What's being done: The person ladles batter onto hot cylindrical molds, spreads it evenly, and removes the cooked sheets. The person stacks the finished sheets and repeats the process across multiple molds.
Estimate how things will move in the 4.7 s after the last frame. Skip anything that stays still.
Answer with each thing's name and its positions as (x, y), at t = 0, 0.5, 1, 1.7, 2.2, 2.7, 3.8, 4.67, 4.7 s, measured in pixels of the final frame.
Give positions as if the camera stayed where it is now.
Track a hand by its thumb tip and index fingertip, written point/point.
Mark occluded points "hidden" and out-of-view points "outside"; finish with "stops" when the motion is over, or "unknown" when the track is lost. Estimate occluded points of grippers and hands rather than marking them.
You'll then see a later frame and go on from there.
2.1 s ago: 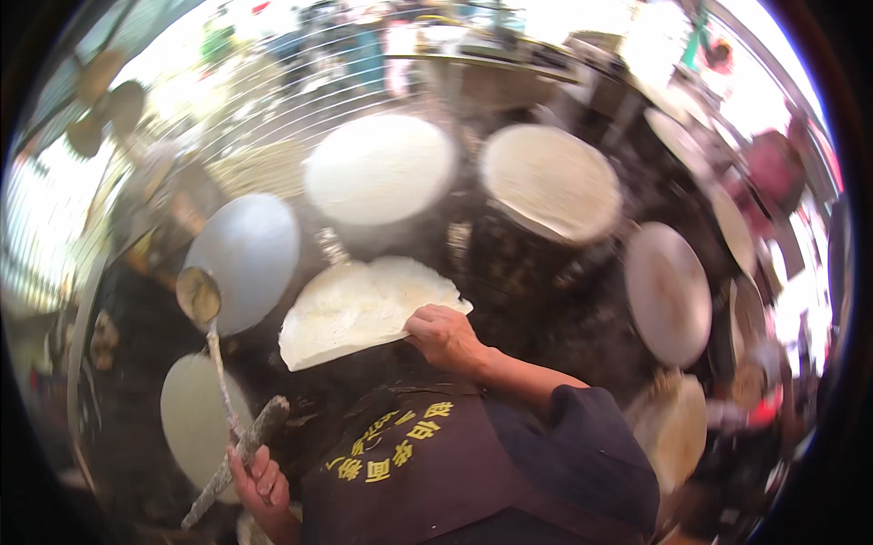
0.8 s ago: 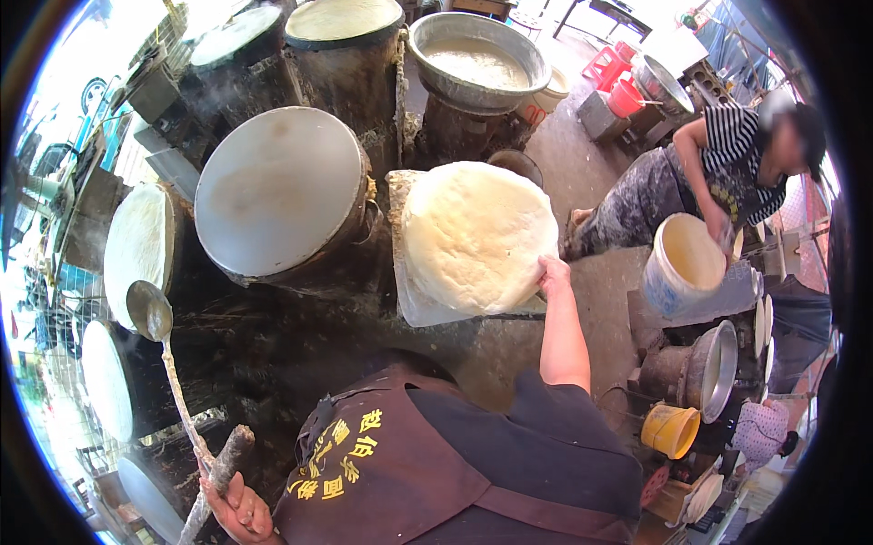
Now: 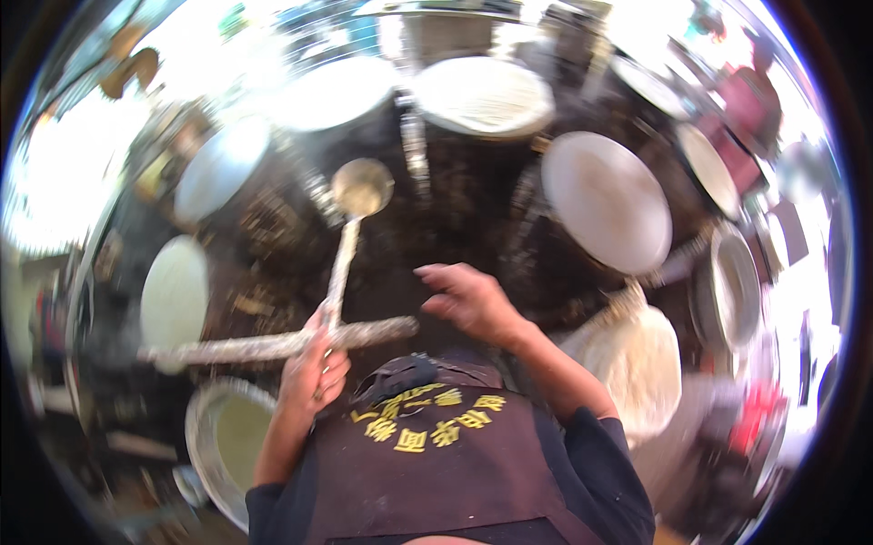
long-handled metal ladle: (346, 248) (211, 419) (285, 439) (290, 429) stops
long flat wooden stick: (280, 346) (229, 312) (260, 355) (320, 362) (418, 409) (388, 472) (376, 473) stops
left hand: (322, 328)/(325, 305) (257, 445)/(253, 436) (294, 421)/(297, 423) (345, 439)/(348, 433) (402, 490)/(403, 484) outside/(448, 542) (487, 542)/(487, 534) stops
right hand: (443, 314)/(436, 280) (318, 364)/(307, 356) (319, 398)/(316, 393) (397, 396)/(381, 380) (474, 395)/(460, 388) (406, 464)/(402, 463) (389, 464)/(383, 463) (394, 468)/(387, 468) (395, 468)/(387, 468)

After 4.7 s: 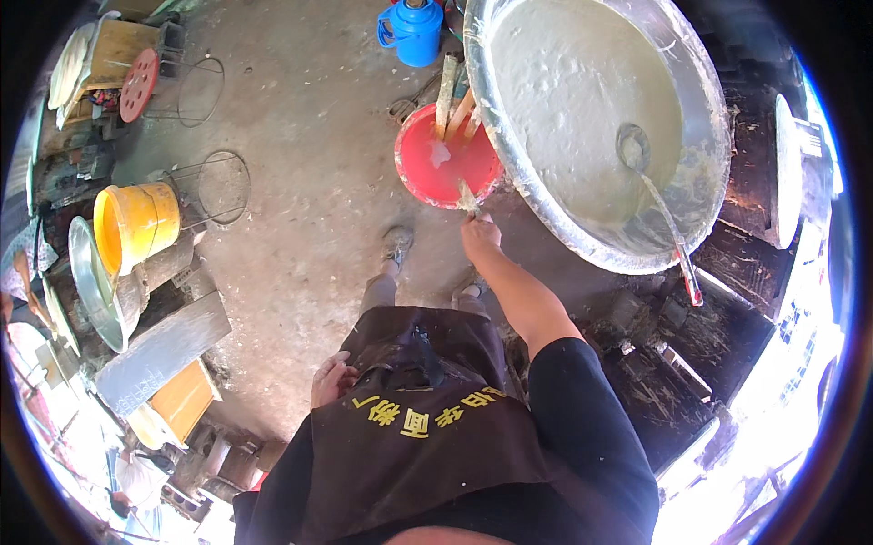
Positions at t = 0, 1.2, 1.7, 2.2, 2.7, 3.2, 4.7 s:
long-handled metal ladle: (659, 204) (659, 204) (659, 204) (659, 204) (659, 204) (660, 204) (661, 152)
long flat wooden stick: (471, 206) (499, 257) (475, 220) (543, 313) (656, 363) (658, 364) (685, 346)
left hand: (341, 362)/(346, 353) (357, 356)/(364, 349) (350, 357)/(357, 349) (403, 337)/(409, 325) (600, 323)/(594, 313) (659, 216)/(662, 238) (617, 144)/(641, 136)
right hand: (475, 237)/(473, 219) (523, 316)/(520, 292) (483, 253)/(485, 238) (545, 376)/(555, 356) (614, 413)/(613, 403) (612, 419)/(615, 405) (637, 405)/(644, 387)

